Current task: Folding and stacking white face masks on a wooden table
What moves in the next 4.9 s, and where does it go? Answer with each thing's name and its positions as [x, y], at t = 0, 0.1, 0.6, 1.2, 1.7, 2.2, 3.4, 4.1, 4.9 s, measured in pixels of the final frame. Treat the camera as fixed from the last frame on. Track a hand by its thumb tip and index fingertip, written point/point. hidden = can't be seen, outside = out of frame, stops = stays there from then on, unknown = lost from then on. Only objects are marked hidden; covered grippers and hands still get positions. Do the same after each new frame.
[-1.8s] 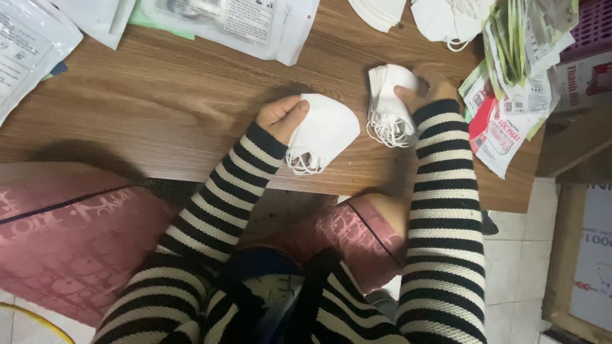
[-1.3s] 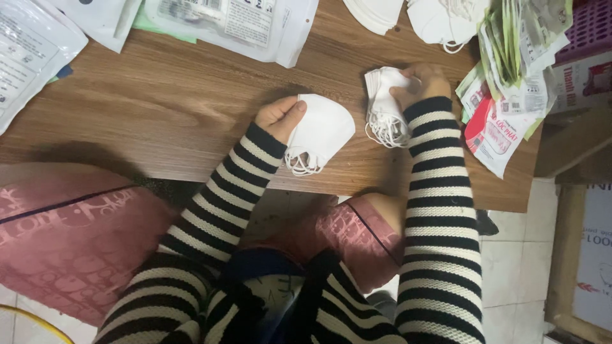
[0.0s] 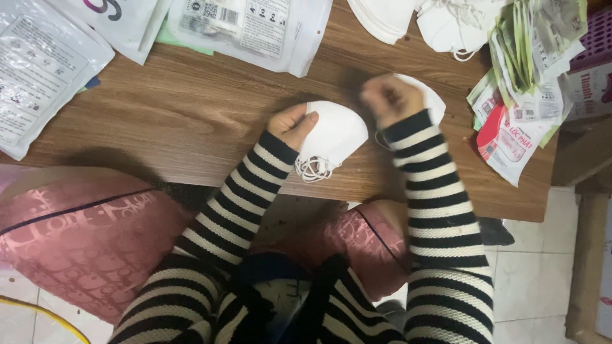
stack of white face masks: [332, 135] [332, 134] [332, 135] [318, 135] [328, 140] [332, 134] [333, 135] [332, 134] [329, 139]
white folded face mask: [427, 97] [427, 97] [412, 102] [420, 135] [355, 131] hidden hidden hidden hidden
white folded face mask: hidden hidden hidden hidden hidden hidden [398, 104] [402, 103] [332, 133]
right hand: [357, 92]/[363, 86] [396, 76]/[406, 71] [406, 100]/[422, 87] [368, 108]/[376, 99] [333, 114]/[342, 111] [398, 100]/[420, 72] [395, 104]/[420, 88] [412, 95]/[424, 89] [330, 117]/[338, 115]

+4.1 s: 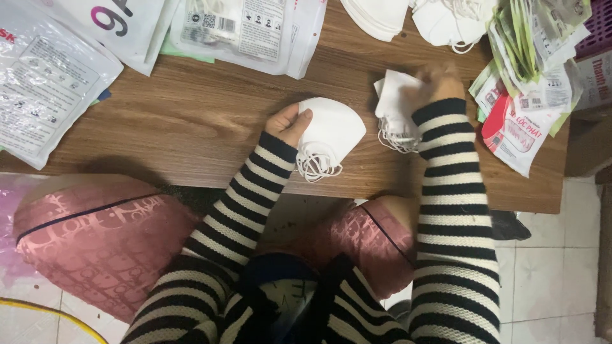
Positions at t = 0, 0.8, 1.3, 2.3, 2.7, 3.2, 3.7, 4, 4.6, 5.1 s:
white folded face mask: [400, 99] [329, 132] hidden hidden hidden hidden hidden hidden hidden hidden
white folded face mask: hidden [407, 99] [407, 99] [398, 104] [397, 104] [385, 105] [333, 132] hidden hidden hidden
white folded face mask: hidden hidden hidden hidden hidden hidden [421, 100] [421, 100] [396, 99] [338, 133]
right hand: [409, 90]/[421, 84] [327, 116]/[335, 114] [394, 100]/[421, 73] [401, 103]/[418, 85] [400, 102]/[415, 87] [391, 91]/[394, 82] [329, 121]/[338, 116] [349, 98]/[356, 92] [404, 99]/[415, 89] [336, 119]/[343, 118]

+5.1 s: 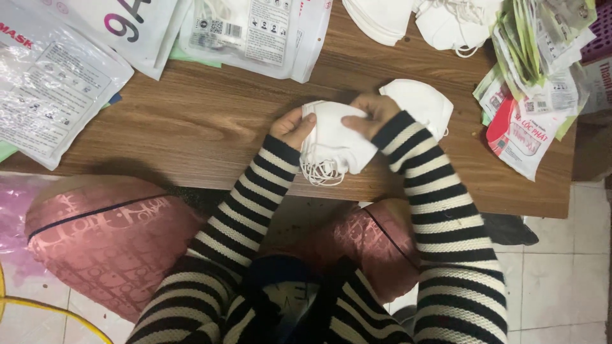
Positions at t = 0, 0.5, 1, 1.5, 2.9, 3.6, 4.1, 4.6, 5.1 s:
stack of white face masks: [327, 141] [335, 139] stops
white folded face mask: [421, 105] [421, 105] [404, 106] [398, 98] hidden hidden hidden hidden hidden
white folded face mask: hidden hidden hidden hidden [402, 104] [399, 97] [336, 132] hidden hidden
white folded face mask: hidden hidden hidden hidden hidden hidden [425, 111] [405, 105] [411, 95]
left hand: [316, 115]/[320, 109] [320, 116]/[320, 110] [319, 118]/[320, 110] [318, 118]/[321, 109] [318, 118]/[319, 108] [318, 115]/[316, 106] [317, 109]/[317, 100] [324, 128]/[317, 94] [324, 135]/[328, 116]
right hand: [340, 123]/[348, 121] [348, 107]/[355, 101] [403, 103]/[424, 86] [414, 88]/[422, 81] [406, 106]/[422, 90] [419, 80]/[430, 79] [345, 117]/[349, 112] [410, 109]/[422, 85] [424, 83]/[432, 82]

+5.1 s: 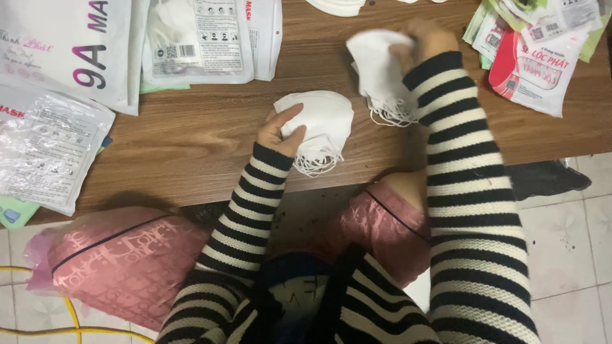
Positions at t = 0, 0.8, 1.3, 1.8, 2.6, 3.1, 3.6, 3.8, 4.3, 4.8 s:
white folded face mask: [381, 62] [316, 122] hidden hidden hidden hidden hidden hidden hidden hidden
white folded face mask: hidden [374, 78] [380, 74] [349, 79] [318, 120] hidden hidden hidden hidden hidden
white folded face mask: hidden hidden hidden hidden [390, 73] [391, 73] [317, 117] [314, 124] hidden hidden
white folded face mask: hidden hidden hidden hidden hidden hidden [400, 73] [400, 73] [385, 74] [388, 58]
left hand: [302, 128]/[300, 108] [287, 112]/[293, 104] [287, 112]/[291, 104] [286, 112]/[295, 110] [286, 109]/[292, 117] [286, 111]/[294, 108] [277, 103]/[291, 114] [291, 109]/[296, 108] stops
right hand: [395, 46]/[404, 41] [382, 57]/[377, 52] [386, 78]/[399, 51] [363, 57]/[366, 58] [392, 67]/[398, 41] [399, 62]/[405, 50] [322, 108]/[326, 97] [309, 113]/[314, 102] [394, 80]/[404, 53] [407, 43]/[410, 41]

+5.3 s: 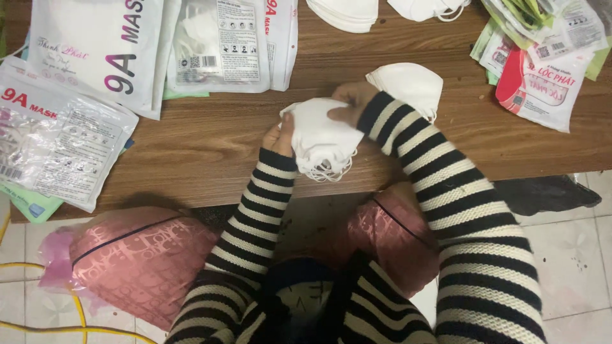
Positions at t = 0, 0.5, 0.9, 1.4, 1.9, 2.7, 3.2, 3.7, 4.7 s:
stack of white face masks: [323, 137] [327, 134] [330, 135] [333, 138] [332, 138] [331, 144] [330, 138] [339, 138] [327, 136]
white folded face mask: [409, 87] [409, 87] [409, 87] [402, 91] [406, 100] [333, 148] hidden hidden hidden
white folded face mask: hidden hidden hidden hidden hidden [408, 91] [408, 91] [401, 93] [317, 122]
left hand: [293, 113]/[305, 116] [305, 122]/[300, 115] [308, 125]/[292, 98] [310, 129]/[315, 125] [309, 130]/[314, 123] [313, 121]/[314, 118] [305, 114]/[309, 106] [317, 108]/[328, 103] [303, 101]/[314, 98]
right hand: [328, 114]/[333, 108] [392, 71]/[404, 64] [408, 98]/[424, 72] [407, 100]/[421, 73] [415, 88]/[423, 79] [339, 110]/[343, 95] [400, 103]/[416, 59] [400, 102]/[412, 83] [318, 131]/[337, 114]

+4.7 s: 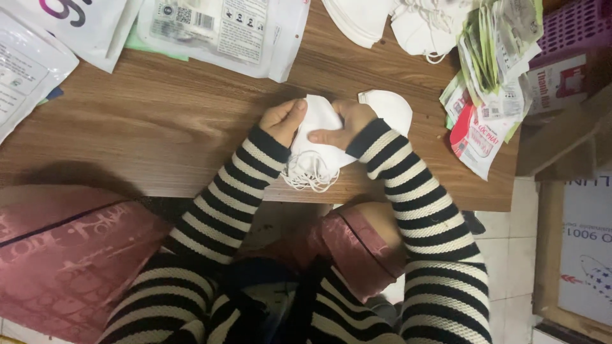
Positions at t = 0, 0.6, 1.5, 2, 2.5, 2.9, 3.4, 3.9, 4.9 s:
white folded face mask: [389, 109] [389, 109] [392, 113] [336, 131] [326, 136] hidden hidden hidden hidden
white folded face mask: hidden hidden hidden hidden [373, 123] [379, 114] [384, 111] [327, 141] hidden
left hand: [303, 102]/[313, 101] [311, 106]/[320, 105] [308, 109]/[314, 107] [302, 104]/[307, 103] [307, 107]/[313, 111] stops
right hand: [309, 136]/[328, 122] [389, 100]/[397, 83] [400, 94]/[408, 89] [333, 116]/[340, 110] [363, 97]/[368, 88] [372, 113]/[382, 91] [399, 90]/[402, 83] [318, 126]/[327, 117] [379, 118]/[385, 91]

